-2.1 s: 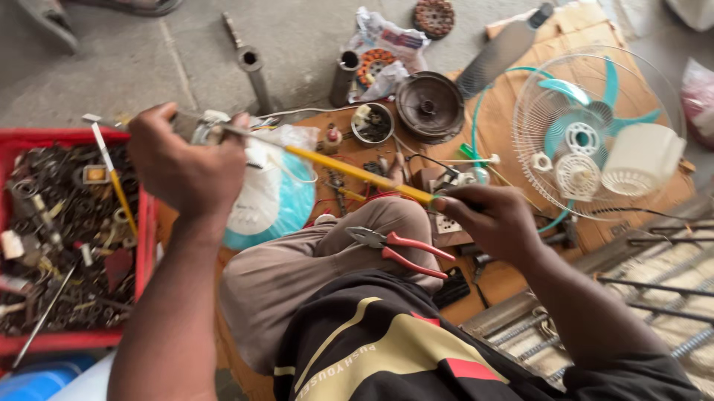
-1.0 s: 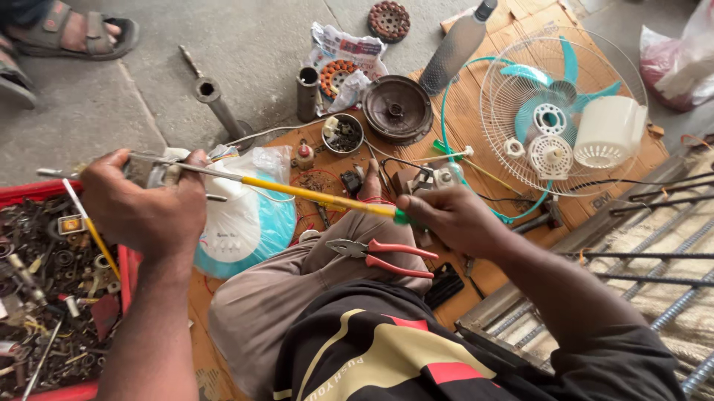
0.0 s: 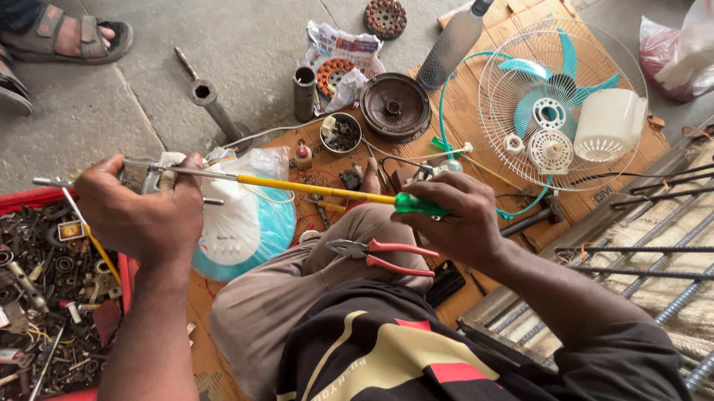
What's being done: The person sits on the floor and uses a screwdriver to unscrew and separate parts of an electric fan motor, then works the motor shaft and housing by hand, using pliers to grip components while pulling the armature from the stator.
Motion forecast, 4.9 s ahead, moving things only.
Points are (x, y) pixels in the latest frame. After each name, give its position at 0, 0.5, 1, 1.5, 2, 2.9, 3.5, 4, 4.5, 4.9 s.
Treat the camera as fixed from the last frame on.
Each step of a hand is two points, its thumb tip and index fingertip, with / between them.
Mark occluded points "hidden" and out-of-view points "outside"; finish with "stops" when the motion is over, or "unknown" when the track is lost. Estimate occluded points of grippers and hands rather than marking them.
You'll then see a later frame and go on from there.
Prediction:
long yellow screwdriver with green handle: (318, 190) (314, 204) (316, 206) (299, 212) (303, 201) (319, 192) (360, 176) (369, 180) (339, 190) (345, 194)
metal fan motor with shaft: (154, 178) (149, 178) (152, 181) (131, 187) (132, 186) (154, 178) (181, 168) (195, 167) (177, 171) (178, 172)
left hand: (190, 173)/(121, 167) (189, 172)/(120, 170) (192, 172)/(122, 168) (172, 186)/(104, 181) (172, 185)/(104, 179) (189, 167)/(130, 163) (225, 142)/(153, 144) (229, 140)/(160, 140) (217, 149)/(144, 147) (215, 155)/(149, 155)
right hand: (399, 218)/(406, 193) (395, 222)/(398, 221) (394, 228)/(399, 234) (378, 233)/(387, 237) (386, 241)/(387, 209) (404, 227)/(407, 198) (447, 212)/(440, 177) (450, 190)/(449, 210) (416, 202)/(421, 224) (427, 208)/(433, 219)

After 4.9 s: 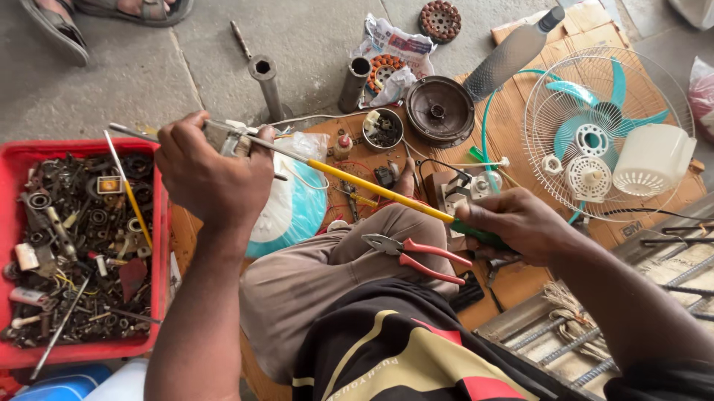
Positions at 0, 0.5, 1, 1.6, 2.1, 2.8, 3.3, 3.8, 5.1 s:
long yellow screwdriver with green handle: (379, 190) (379, 185) (395, 177) (397, 174) (401, 163) (413, 157) (414, 156) (408, 160) (397, 155)
metal fan motor with shaft: (226, 143) (227, 140) (238, 137) (241, 135) (245, 134) (254, 132) (255, 128) (251, 132) (245, 131)
left hand: (263, 131)/(204, 121) (267, 123)/(203, 111) (272, 115)/(210, 107) (276, 111)/(211, 101) (277, 109)/(211, 101) (284, 107)/(221, 97) (289, 107)/(223, 96) (287, 108)/(220, 99) (279, 111)/(212, 93)
right hand: (462, 216)/(464, 228) (459, 211)/(464, 230) (476, 199)/(477, 221) (490, 208)/(483, 204) (486, 223)/(489, 194) (503, 214)/(498, 179) (503, 211)/(497, 177) (491, 211)/(489, 179) (476, 205)/(480, 179)

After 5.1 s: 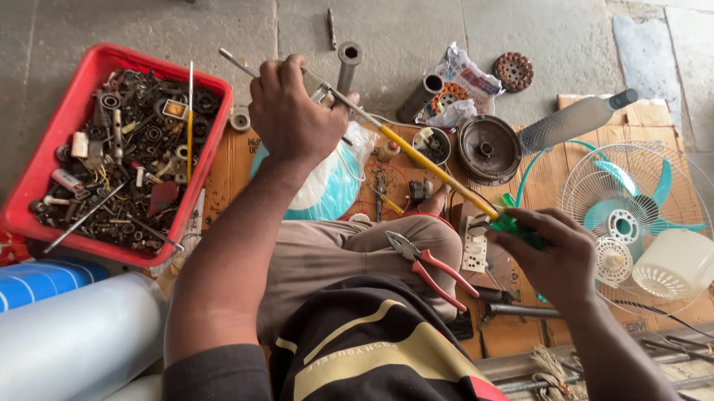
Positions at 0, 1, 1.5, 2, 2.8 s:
long yellow screwdriver with green handle: (437, 172) (437, 180) (445, 179) (434, 179) (393, 171)
metal fan motor with shaft: (312, 100) (320, 101) (321, 100) (317, 102) (282, 87)
left hand: (348, 94)/(299, 56) (351, 94)/(308, 58) (354, 91)/(309, 56) (348, 99)/(306, 58) (316, 111)/(270, 41)
right hand: (495, 242)/(507, 219) (508, 232)/(502, 224) (518, 243)/(515, 230) (506, 240)/(494, 229) (456, 242)/(454, 216)

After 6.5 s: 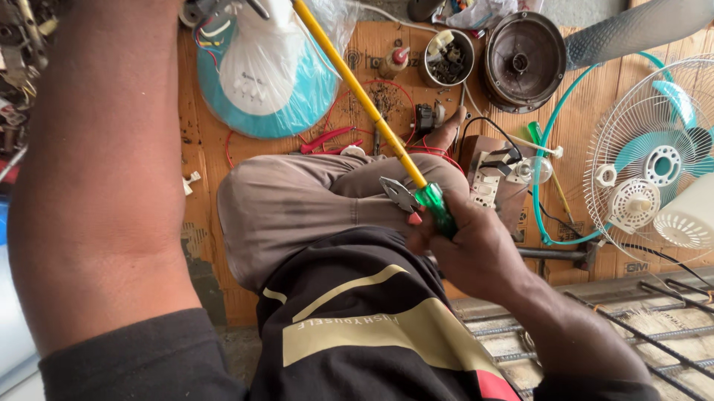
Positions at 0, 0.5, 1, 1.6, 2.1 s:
long yellow screwdriver with green handle: (359, 92) (371, 121) (378, 99) (409, 128) (420, 105)
right hand: (434, 231)/(428, 226) (445, 289)/(436, 262) (452, 226)/(433, 199) (484, 182)/(481, 160) (495, 170)/(497, 146)

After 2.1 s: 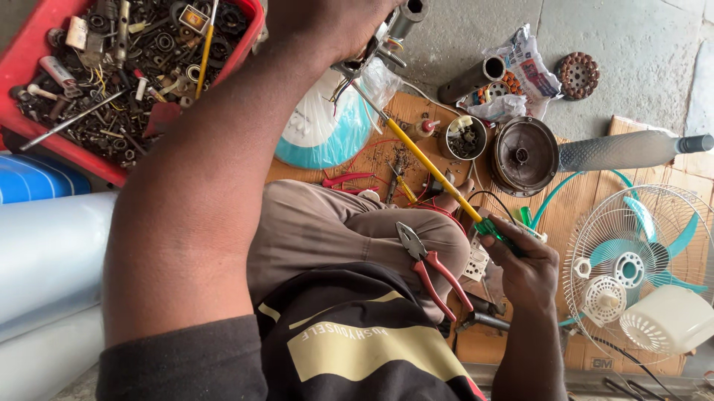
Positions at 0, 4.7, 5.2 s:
long yellow screwdriver with green handle: (433, 169) (397, 192) (419, 173)
right hand: (490, 240)/(493, 219) (445, 260)/(437, 248) (465, 230)/(455, 216)

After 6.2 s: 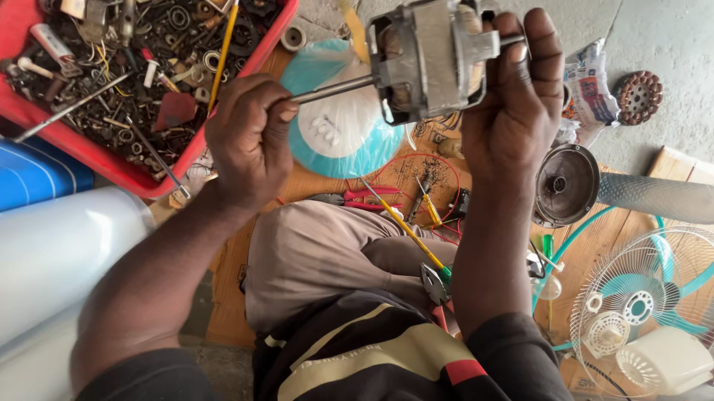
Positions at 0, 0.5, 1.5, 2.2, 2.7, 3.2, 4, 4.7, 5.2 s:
long yellow screwdriver with green handle: (411, 234) (411, 234) (411, 234) (411, 234) (409, 234) (408, 235) (395, 212) (413, 207) hidden
metal fan motor with shaft: (430, 61) (434, 61) (432, 65) (408, 61) (407, 46) (396, 38) (281, 4) (233, 49) (214, 141)
red-handled pliers: (442, 303) (442, 303) (442, 303) (442, 303) (442, 303) (442, 303) (442, 303) (463, 298) (398, 192)
teal and white fan base in plastic wrap: (340, 114) (340, 114) (340, 114) (340, 114) (340, 114) (340, 114) (340, 114) (391, 161) (411, 60)
left hand: (292, 101)/(284, 98) (284, 78)/(293, 130) (290, 90)/(287, 90) (276, 105)/(277, 104) (289, 105)/(282, 108) (301, 116)/(299, 132) (347, 22)/(323, 50) (259, 19)/(263, 2) (229, 144)/(157, 63)
right hand: (522, 51)/(531, 22) (539, 27)/(542, 19) (523, 66)/(549, 42) (529, 97)/(542, 96) (457, 313)/(469, 313) (444, 303)/(461, 307) (450, 248)/(454, 255) (438, 305)/(438, 297) (355, 237)/(363, 129)

